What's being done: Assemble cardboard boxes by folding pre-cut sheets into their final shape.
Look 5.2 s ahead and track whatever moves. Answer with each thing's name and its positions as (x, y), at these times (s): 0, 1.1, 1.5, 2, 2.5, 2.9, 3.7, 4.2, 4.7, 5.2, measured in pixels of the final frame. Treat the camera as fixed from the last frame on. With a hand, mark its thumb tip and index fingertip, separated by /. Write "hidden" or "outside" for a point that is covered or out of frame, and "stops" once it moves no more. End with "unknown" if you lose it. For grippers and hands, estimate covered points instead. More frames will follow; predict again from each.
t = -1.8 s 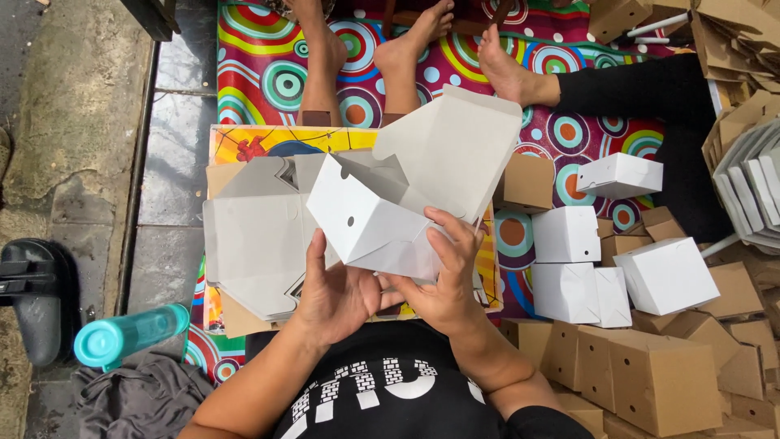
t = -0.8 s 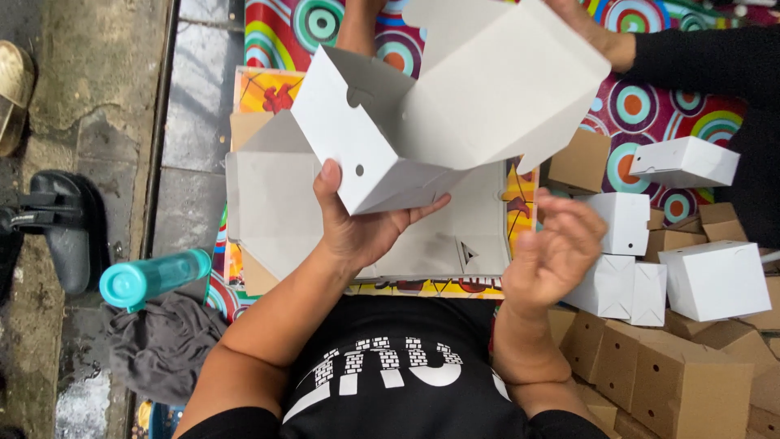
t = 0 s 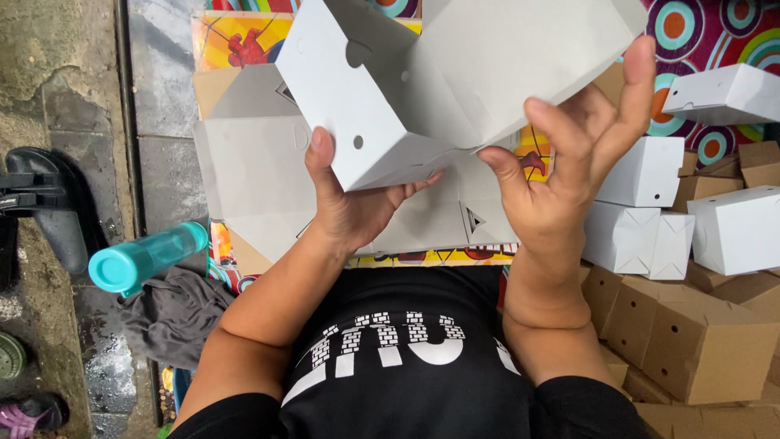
white cardboard box with holes: (408, 91) (415, 103) (423, 145) (425, 136) (390, 130) (402, 146) (415, 178) (418, 173) (415, 175) (396, 193)
left hand: (320, 134)/(393, 102) (316, 136)/(407, 103) (337, 149)/(416, 116) (331, 139)/(422, 123) (348, 148)/(429, 119) (431, 223)/(313, 112) (423, 228)/(387, 150) (421, 226)/(383, 147) (426, 214)/(384, 136) (399, 218)/(345, 88)
right hand: (497, 145)/(532, 108) (501, 199)/(522, 173) (556, 161)/(622, 85) (448, 164)/(502, 122) (429, 194)/(481, 166) (544, 221)/(512, 112) (461, 155)/(432, 135) (464, 150)/(438, 150) (460, 132)/(468, 71) (472, 204)/(431, 118)

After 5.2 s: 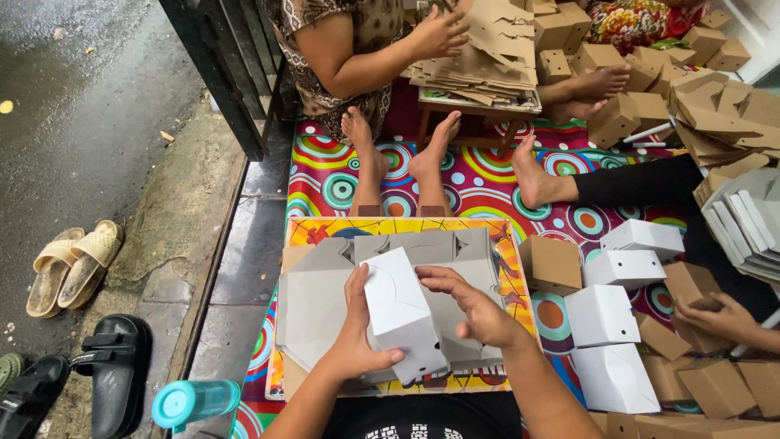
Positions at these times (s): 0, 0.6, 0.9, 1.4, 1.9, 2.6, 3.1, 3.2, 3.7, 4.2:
white cardboard box with holes: (402, 311) (411, 299) (414, 288) (423, 292) (424, 291) (666, 241) (709, 386) stops
white pre-cut cardboard box sheet: (335, 293) (335, 293) (335, 293) (335, 293) (335, 293) (335, 293) (406, 277) (414, 271) (424, 247) (419, 244)
left hand: (405, 355)/(367, 268) (390, 320)/(366, 278) (409, 337)/(362, 275) (412, 358)/(375, 278) (402, 339)/(370, 273) (423, 372)/(425, 330) (407, 339)/(410, 334) (409, 333)/(410, 330) (377, 286)/(382, 282) (398, 306)/(398, 308)
right hand: (453, 332)/(421, 282) (423, 339)/(438, 266) (410, 344)/(440, 271) (415, 343)/(448, 268) (439, 315)/(472, 260) (670, 296)/(651, 248) outside outside (499, 292)/(496, 278) (468, 294)/(470, 290)

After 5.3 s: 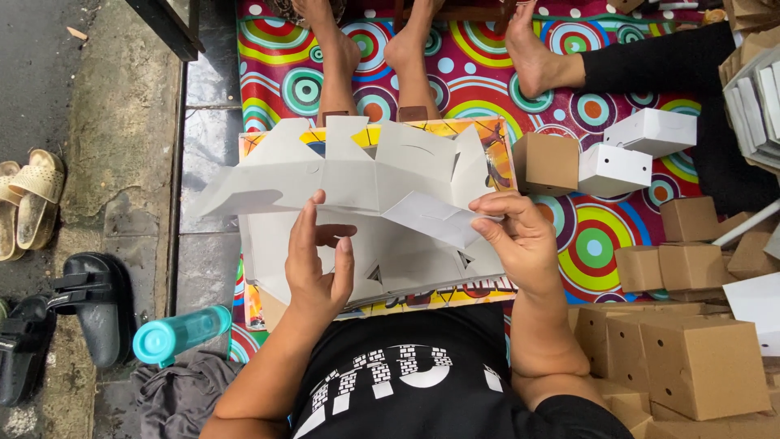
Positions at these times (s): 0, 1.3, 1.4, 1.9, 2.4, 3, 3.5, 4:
white pre-cut cardboard box sheet: (372, 183) (380, 193) (374, 199) (388, 229) (376, 231) (393, 252) stops
left hand: (339, 240)/(308, 203) (396, 255)/(385, 241) (359, 251)/(364, 246) (355, 243)/(364, 270) (376, 240)/(393, 266) (381, 281)/(387, 299) (387, 271)/(385, 291) (391, 272)/(377, 291)
right hand: (475, 222)/(482, 209) (426, 255)/(429, 239) (494, 243)/(503, 212) (488, 266)/(478, 214) (400, 288)/(395, 251) (413, 283)/(408, 235) (414, 261)/(404, 237) (422, 262)/(403, 263)

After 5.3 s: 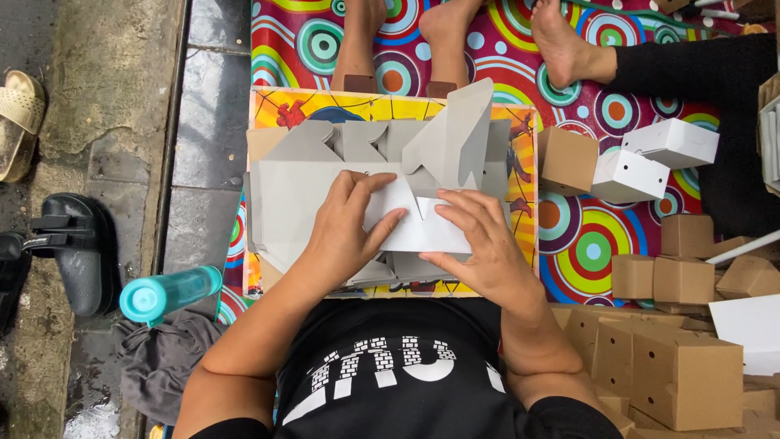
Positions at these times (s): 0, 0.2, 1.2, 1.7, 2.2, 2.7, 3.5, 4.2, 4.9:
white pre-cut cardboard box sheet: (424, 201) (425, 202) (427, 204) (429, 174) (410, 158) (409, 169) (395, 179) (404, 198) (407, 213)
left hand: (398, 208)/(386, 175) (404, 214)/(399, 180) (414, 209)/(418, 207) (354, 201)/(419, 186) (326, 186)/(386, 173) (347, 182)/(396, 182) (353, 186)/(402, 188) (419, 260)/(346, 178) (420, 273)/(383, 197)
right hand: (425, 254)/(433, 205) (426, 255)/(431, 207) (420, 254)/(435, 200) (414, 241)/(459, 208) (481, 209)/(549, 154) (454, 207)/(471, 179) (423, 224)/(440, 212) (459, 223)/(468, 182) (447, 206)/(424, 196)

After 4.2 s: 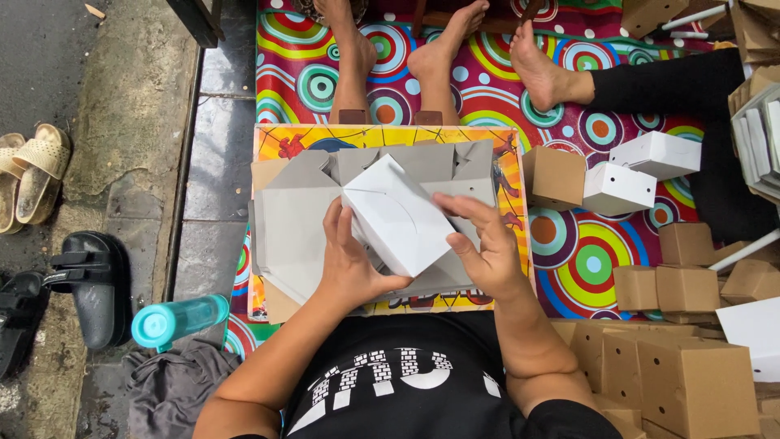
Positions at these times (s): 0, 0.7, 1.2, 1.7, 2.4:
white pre-cut cardboard box sheet: (396, 216) (399, 230) (403, 231) (400, 234) (397, 214)
left hand: (415, 275)/(341, 200) (417, 288)/(376, 215) (420, 294)/(379, 219) (419, 296)/(375, 212) (402, 249)/(369, 200)
right hand: (447, 235)/(453, 197) (434, 219)/(412, 211) (440, 228)/(416, 226) (435, 246)/(442, 193) (397, 258)/(438, 178)

